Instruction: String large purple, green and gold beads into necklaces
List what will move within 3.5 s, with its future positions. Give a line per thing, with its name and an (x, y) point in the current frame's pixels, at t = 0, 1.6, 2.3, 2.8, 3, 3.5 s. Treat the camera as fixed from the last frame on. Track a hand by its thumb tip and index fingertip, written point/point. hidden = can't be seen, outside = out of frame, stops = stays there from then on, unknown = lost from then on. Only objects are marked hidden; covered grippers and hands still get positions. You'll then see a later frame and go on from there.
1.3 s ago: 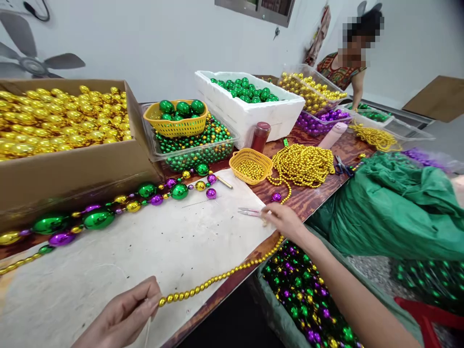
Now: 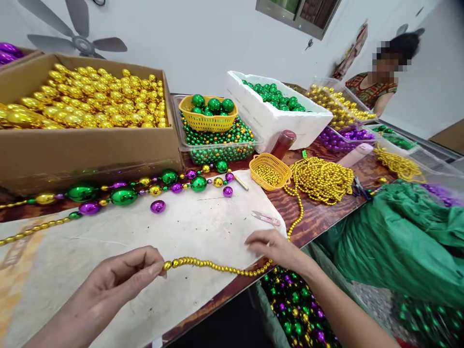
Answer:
strand of small gold beads: (216, 267) (200, 283) (197, 302) outside outside outside
left hand: (160, 266)/(160, 273) (136, 299)/(129, 318) (85, 319)/(85, 336) outside outside outside
right hand: (251, 246)/(248, 244) (237, 282)/(230, 273) (257, 275)/(262, 282) unknown

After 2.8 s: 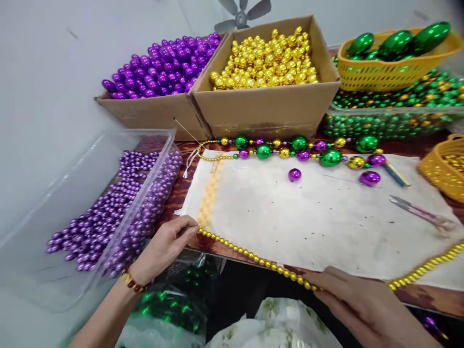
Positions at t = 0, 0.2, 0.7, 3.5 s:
strand of small gold beads: (257, 259) (229, 260) (235, 258) (275, 209)
left hand: (199, 228)/(200, 235) (173, 240)/(176, 242) (171, 244)/(174, 246) (350, 235)/(350, 245)

